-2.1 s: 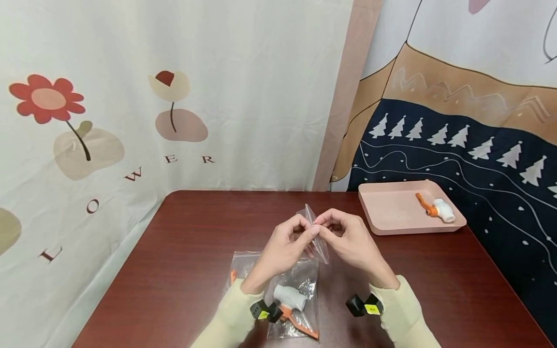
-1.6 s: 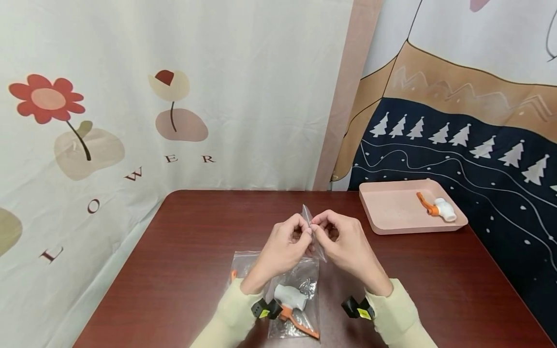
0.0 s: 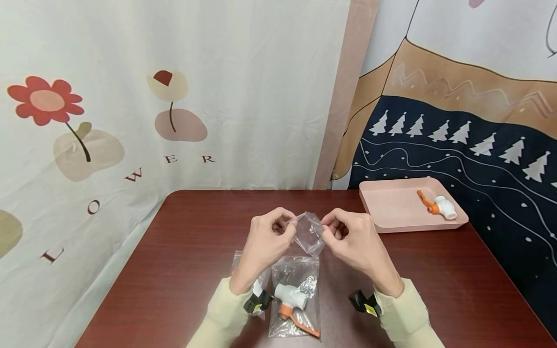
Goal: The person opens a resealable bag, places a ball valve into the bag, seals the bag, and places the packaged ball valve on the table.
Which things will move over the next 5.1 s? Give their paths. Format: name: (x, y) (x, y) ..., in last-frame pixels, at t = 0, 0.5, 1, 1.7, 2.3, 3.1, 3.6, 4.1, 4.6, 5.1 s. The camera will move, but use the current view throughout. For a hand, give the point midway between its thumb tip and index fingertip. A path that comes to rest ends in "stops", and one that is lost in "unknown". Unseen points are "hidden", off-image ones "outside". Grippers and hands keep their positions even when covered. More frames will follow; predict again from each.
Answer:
white ball valve with orange handle: (440, 207) (440, 207) (440, 207) (440, 207) (440, 207) (440, 207) (430, 205) (426, 206) (424, 207) (420, 206)
right hand: (320, 229) (324, 226) (317, 223) (356, 202) (386, 196) (423, 199) (426, 209) (423, 212) (423, 210) (417, 208)

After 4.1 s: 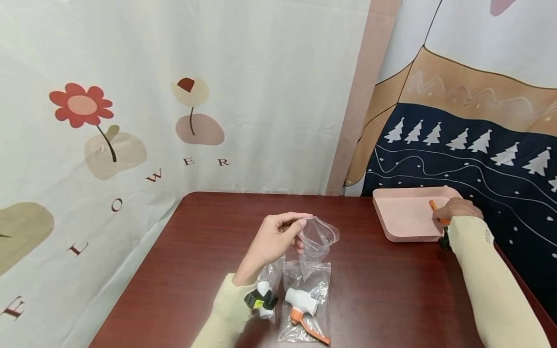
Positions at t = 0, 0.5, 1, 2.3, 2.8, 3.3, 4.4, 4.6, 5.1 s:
white ball valve with orange handle: (443, 214) (441, 215) (437, 213) (413, 205) (397, 201) (377, 203) (334, 219) (328, 222) (321, 226)
right hand: (439, 221) (440, 219) (434, 217) (408, 203) (391, 198) (372, 200) (330, 222) (323, 225) (315, 229)

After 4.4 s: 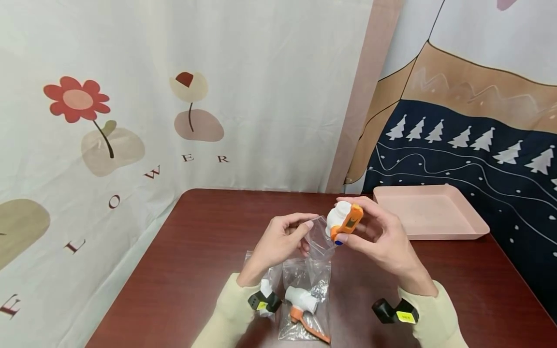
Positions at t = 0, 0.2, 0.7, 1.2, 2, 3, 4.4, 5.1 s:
clear resealable plastic bag: (320, 243) (320, 244) (321, 245) (319, 246) (319, 243) (318, 246) (321, 252) (342, 252)
white ball valve with orange handle: (342, 221) (335, 225) (327, 228) (322, 230) (319, 234) (317, 246) (316, 257) (345, 261)
left hand: (310, 222) (311, 223) (311, 223) (309, 221) (308, 220) (306, 221) (297, 235) (303, 251)
right hand: (331, 221) (324, 224) (317, 228) (312, 231) (317, 234) (316, 248) (336, 244) (347, 234)

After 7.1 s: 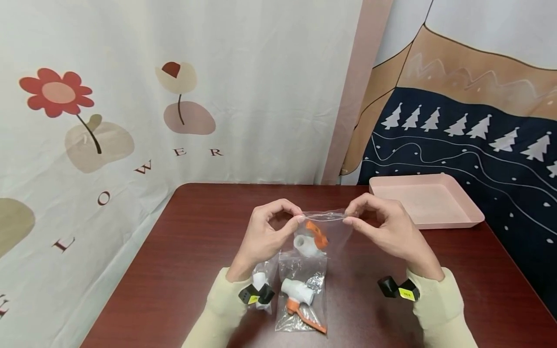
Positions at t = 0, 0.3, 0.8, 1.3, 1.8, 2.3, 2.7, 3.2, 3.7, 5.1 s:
clear resealable plastic bag: (319, 236) (313, 238) (316, 247) (316, 247) (319, 247) (318, 247) (317, 248) (317, 245) (315, 242) (311, 235)
white ball valve with orange handle: (309, 241) (306, 245) (314, 253) (313, 254) (317, 253) (315, 253) (315, 257) (313, 253) (311, 250) (303, 243)
left hand: (296, 219) (303, 223) (311, 230) (312, 232) (316, 235) (314, 232) (310, 232) (307, 228) (304, 226) (293, 217)
right hand: (338, 222) (322, 224) (315, 233) (316, 233) (317, 235) (320, 235) (317, 235) (322, 233) (325, 232) (341, 228)

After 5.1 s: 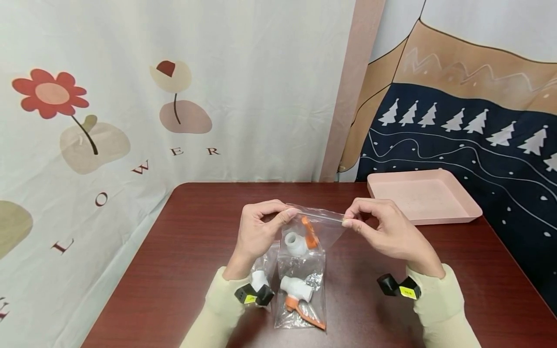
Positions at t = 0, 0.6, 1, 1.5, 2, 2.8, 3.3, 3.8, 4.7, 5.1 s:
clear resealable plastic bag: (308, 233) (308, 238) (311, 246) (310, 247) (305, 236) (305, 231) (311, 230) (324, 232) (360, 263) (366, 284)
white ball valve with orange handle: (300, 241) (304, 246) (309, 253) (307, 255) (299, 244) (297, 241) (303, 242) (321, 245) (356, 275) (363, 298)
left hand: (290, 215) (301, 222) (311, 230) (310, 230) (294, 217) (285, 210) (289, 209) (299, 213) (339, 262) (345, 285)
right hand: (338, 226) (318, 227) (311, 233) (313, 233) (319, 229) (335, 224) (312, 221) (324, 215) (358, 238) (362, 261)

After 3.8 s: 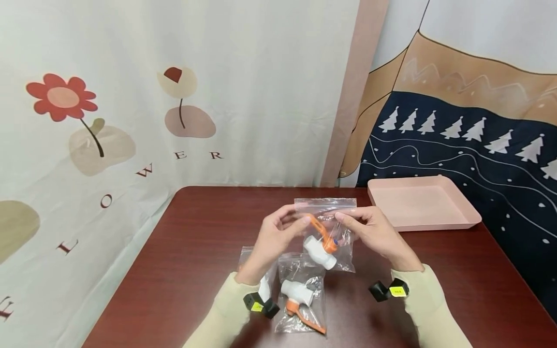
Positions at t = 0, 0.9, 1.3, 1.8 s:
clear resealable plastic bag: (326, 235) (361, 266) (366, 287) (367, 293)
white ball valve with orange handle: (322, 247) (357, 279) (364, 301) (366, 305)
left hand: (301, 216) (340, 265) (346, 288) (342, 280)
right hand: (326, 218) (359, 241) (363, 265) (367, 271)

